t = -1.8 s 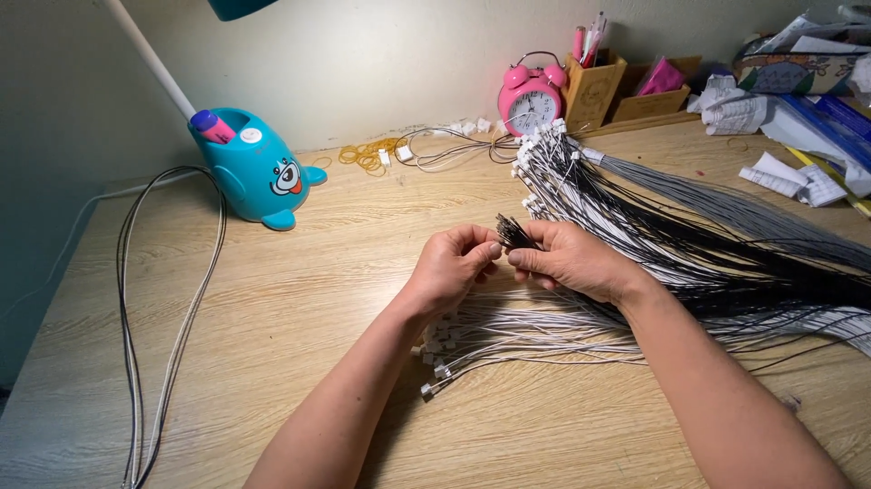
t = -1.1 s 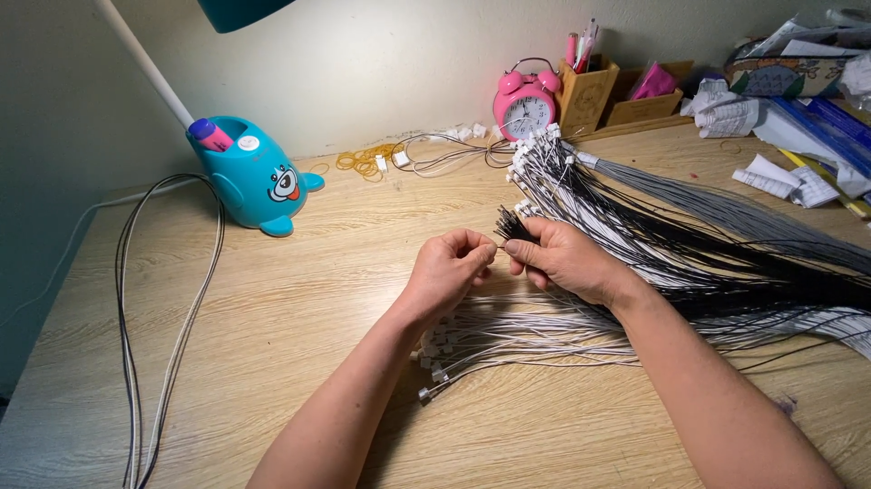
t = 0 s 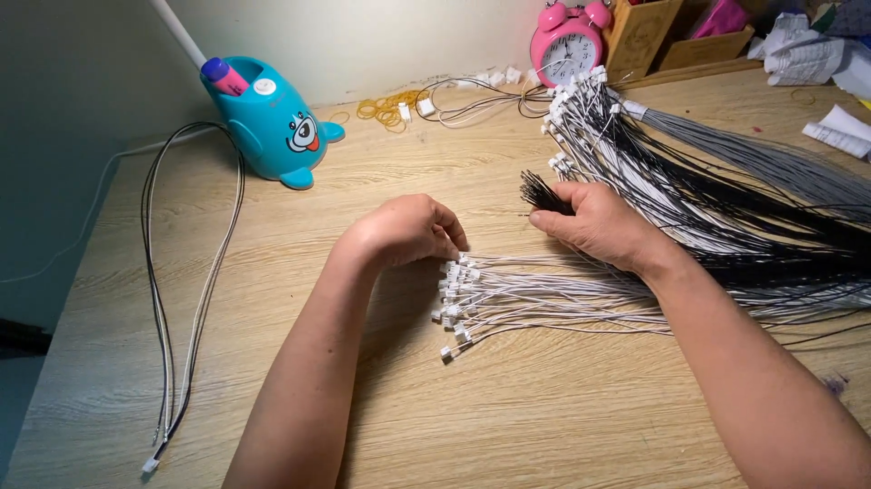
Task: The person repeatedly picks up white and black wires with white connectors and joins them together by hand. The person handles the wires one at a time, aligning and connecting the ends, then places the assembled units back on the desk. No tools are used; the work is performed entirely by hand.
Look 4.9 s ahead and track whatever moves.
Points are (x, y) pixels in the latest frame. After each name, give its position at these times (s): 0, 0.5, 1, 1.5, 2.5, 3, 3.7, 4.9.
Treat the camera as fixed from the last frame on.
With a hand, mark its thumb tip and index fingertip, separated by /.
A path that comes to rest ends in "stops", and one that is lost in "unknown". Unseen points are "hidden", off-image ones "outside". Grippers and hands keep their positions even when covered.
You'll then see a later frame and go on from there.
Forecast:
bundle of black wires: (721, 269) (737, 261) (729, 264) (738, 265) (736, 254) (740, 257) stops
white wire with connector: (497, 258) (499, 201) (515, 230) (525, 221) (543, 215) stops
left hand: (458, 256)/(464, 250) (473, 201)/(474, 193) (505, 195)/(500, 186) (514, 166)/(517, 158) (528, 183)/(529, 172) (526, 182)/(529, 172) (527, 185)/(531, 174) (541, 181)/(544, 171)
right hand: (530, 225)/(539, 223) (533, 203)/(540, 207) (536, 197)/(542, 197) (550, 184)/(560, 190) (552, 179)/(572, 195) (554, 182)/(570, 195) (552, 186)/(570, 199) (549, 186)/(562, 194)

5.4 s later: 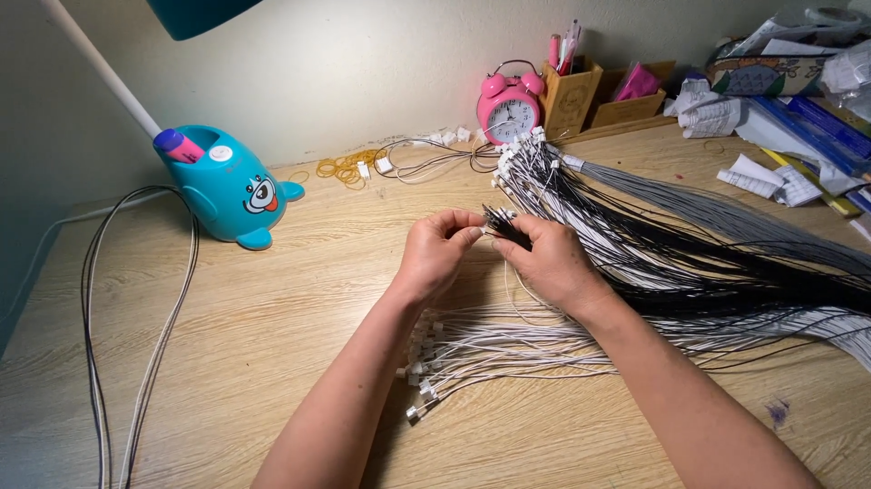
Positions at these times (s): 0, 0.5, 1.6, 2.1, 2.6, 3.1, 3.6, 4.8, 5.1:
white wire with connector: (505, 274) (476, 245) (495, 274) (493, 272) (502, 295) (508, 288) (507, 288) hidden hidden
white wire with connector: hidden hidden hidden hidden (456, 309) (456, 311) (426, 258) (497, 260) (497, 264)
left hand: (481, 227)/(484, 218) (470, 238)/(475, 230) (483, 231)/(483, 231) (482, 233)/(481, 234) (422, 277)/(425, 270) (420, 324)/(419, 310) (425, 264)/(426, 262) (474, 234)/(474, 225) (472, 236)/(475, 226)
right hand: (495, 244)/(499, 238) (481, 262)/(482, 277) (493, 238)/(496, 240) (503, 226)/(505, 235) (481, 264)/(485, 266) (496, 247)/(500, 260) (496, 246)/(500, 259) (503, 234)/(508, 238) (501, 238)/(509, 241)

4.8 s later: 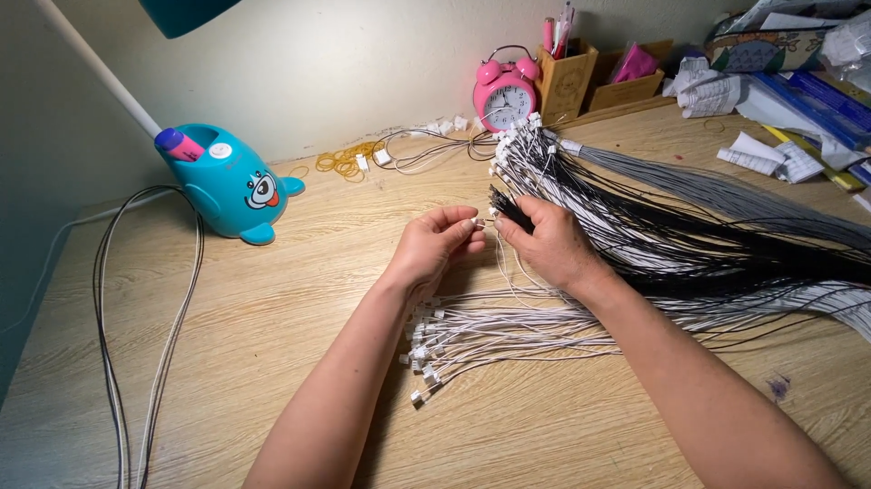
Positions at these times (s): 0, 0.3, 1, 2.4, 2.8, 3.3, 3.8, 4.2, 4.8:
white wire with connector: (497, 247) (496, 250) (495, 254) (509, 267) (508, 266) hidden hidden hidden hidden
white wire with connector: hidden hidden hidden (465, 292) (466, 288) (470, 275) (467, 270) (471, 259) (465, 260)
white wire with connector: hidden hidden hidden hidden hidden (473, 284) (476, 278) (482, 266) (475, 262)
left hand: (472, 222)/(473, 213) (471, 225)/(474, 214) (474, 225)/(477, 216) (427, 291)/(430, 280) (433, 305)/(430, 293) (431, 275)/(434, 276) (440, 272)/(444, 264) (457, 257)/(459, 252) (464, 228)/(464, 253)
right hand: (501, 221)/(506, 225) (500, 225)/(507, 227) (498, 225)/(506, 222) (501, 217)/(512, 231) (503, 218)/(513, 231) (501, 220)/(511, 232) (502, 226)/(511, 233) (486, 257)/(482, 256) (486, 247)/(486, 249)

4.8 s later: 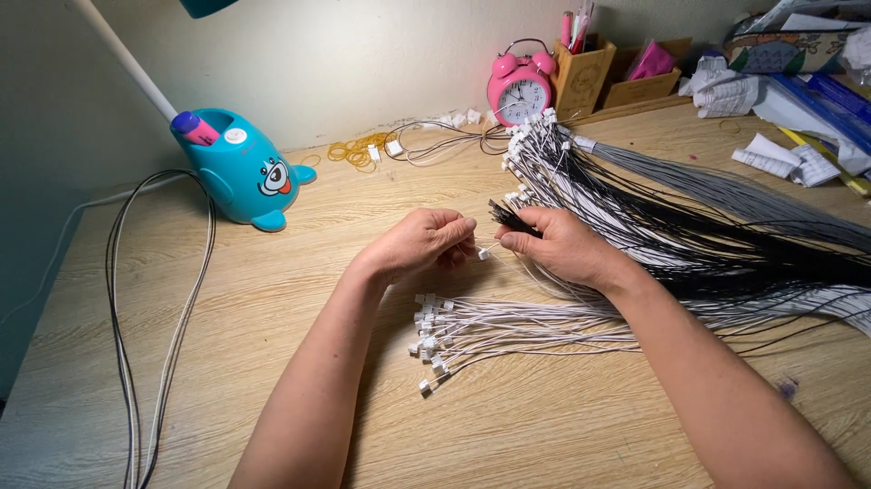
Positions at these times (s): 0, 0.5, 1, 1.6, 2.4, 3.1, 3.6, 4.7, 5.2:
white wire with connector: (476, 251) (496, 271) (485, 234) (491, 225) (495, 224) (491, 215) (493, 217) (486, 216) (503, 216)
left hand: (476, 219)/(475, 244) (482, 242)/(471, 256) (497, 240)/(491, 233) (491, 219)/(492, 207) (496, 216)/(496, 214) (487, 216)/(486, 206) (487, 217)/(488, 208) (482, 210)/(488, 207) (504, 217)/(502, 209)
right hand: (497, 239)/(497, 241) (506, 225)/(518, 237) (510, 220)/(517, 234) (508, 212)/(507, 210) (506, 217)/(511, 219) (514, 217)/(523, 218) (517, 215)/(521, 214) (504, 222)/(510, 238) (501, 220)/(510, 236)

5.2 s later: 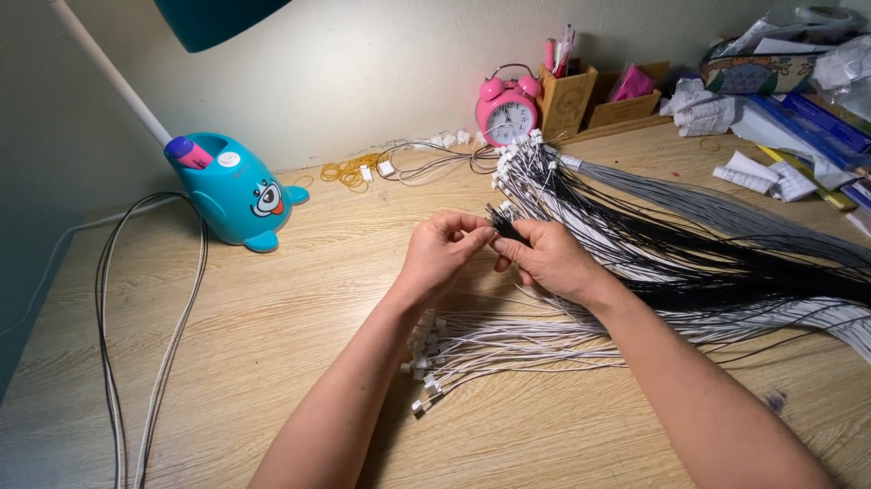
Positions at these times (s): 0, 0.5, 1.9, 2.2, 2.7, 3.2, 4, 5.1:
white wire with connector: (491, 235) (492, 237) (510, 270) (510, 273) hidden hidden hidden hidden
white wire with connector: hidden hidden (485, 229) (484, 232) (490, 260) (496, 261) (501, 277) (505, 270)
left hand: (492, 236)/(490, 229) (487, 240)/(487, 235) (482, 245)/(486, 236) (477, 227)/(476, 226) (471, 228)/(471, 221) (475, 226)/(477, 222) (484, 228)/(485, 220) (475, 228)/(479, 225)
right hand: (489, 239)/(498, 255) (496, 233)/(501, 245) (499, 230)/(501, 240) (498, 231)/(501, 240) (496, 239)/(502, 245) (495, 239)/(508, 240) (504, 235)/(513, 243) (508, 234)/(515, 242)

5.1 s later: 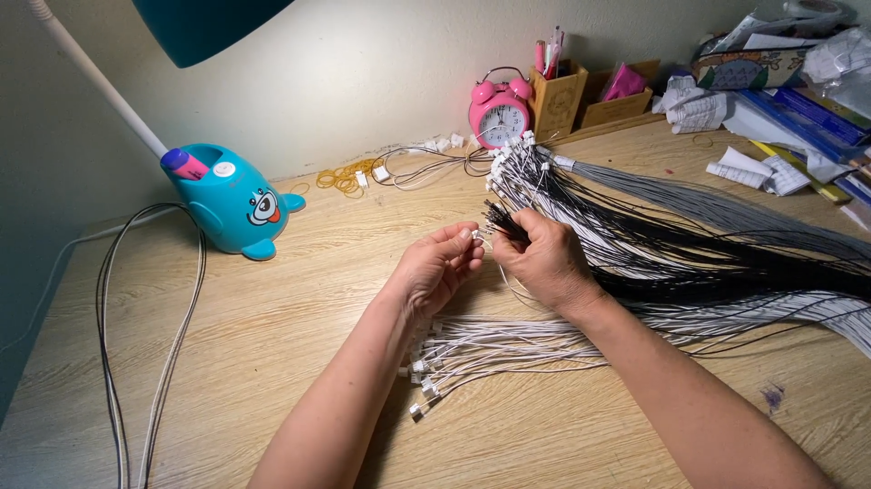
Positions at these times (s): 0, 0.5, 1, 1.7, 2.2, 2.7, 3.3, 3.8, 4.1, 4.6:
white wire with connector: hidden hidden hidden hidden (453, 322) (424, 310) stops
left hand: (470, 230)/(475, 227) (472, 231)/(477, 228) (481, 241)/(482, 236) (451, 224)/(454, 206) (456, 325)/(448, 312) (463, 247)/(462, 247) (471, 236)/(472, 238) (463, 238)/(471, 216) (463, 226)/(462, 213) (456, 226)/(457, 220)
right hand: (502, 236)/(510, 243) (495, 240)/(503, 244) (492, 244)/(501, 248) (489, 247)/(499, 256) (499, 236)/(506, 247) (489, 242)/(497, 271) (494, 241)/(506, 252) (478, 237)/(487, 252) (488, 235)/(498, 247) (486, 244)/(487, 248)

